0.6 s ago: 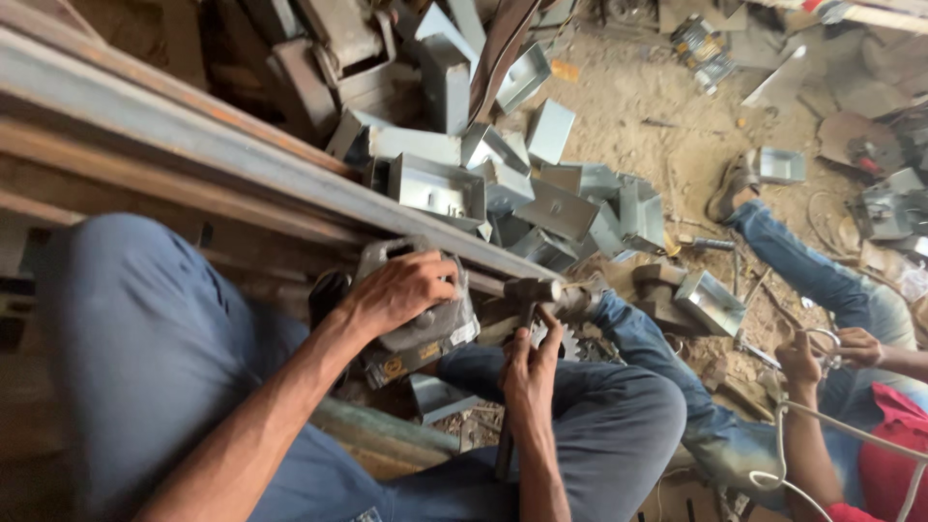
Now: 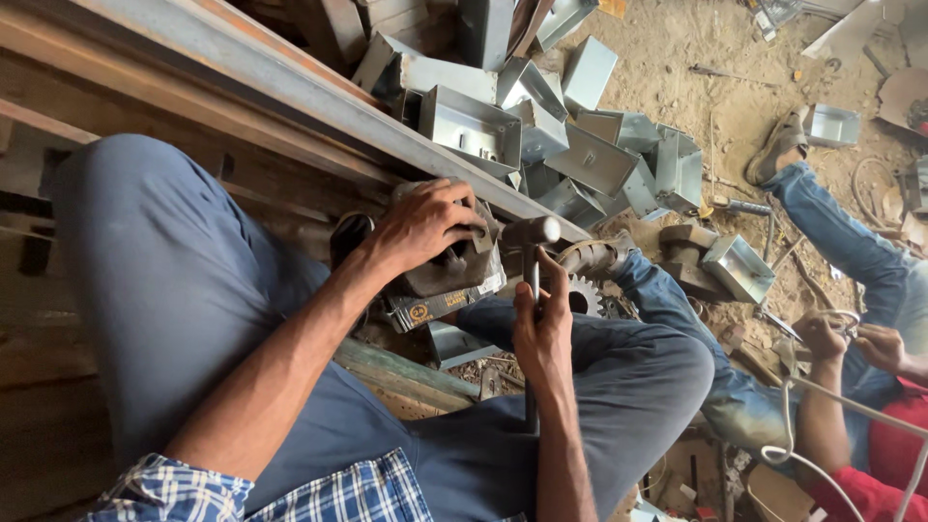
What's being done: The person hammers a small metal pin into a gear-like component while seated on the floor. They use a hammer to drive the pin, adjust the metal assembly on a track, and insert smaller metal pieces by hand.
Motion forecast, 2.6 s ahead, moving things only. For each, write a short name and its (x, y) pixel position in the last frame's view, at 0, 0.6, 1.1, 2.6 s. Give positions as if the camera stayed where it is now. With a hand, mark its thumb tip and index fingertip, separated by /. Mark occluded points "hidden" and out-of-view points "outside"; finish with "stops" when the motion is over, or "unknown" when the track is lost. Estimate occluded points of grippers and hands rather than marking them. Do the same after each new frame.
ball-peen hammer: (531, 261) (500, 251) (526, 253) (478, 304)
left hand: (472, 237)/(480, 225) (426, 185)/(449, 158) (479, 235)/(482, 207) (499, 277)/(503, 254)
right hand: (522, 284)/(539, 248) (501, 271)/(515, 238) (515, 278)/(540, 257) (505, 279)/(513, 275)

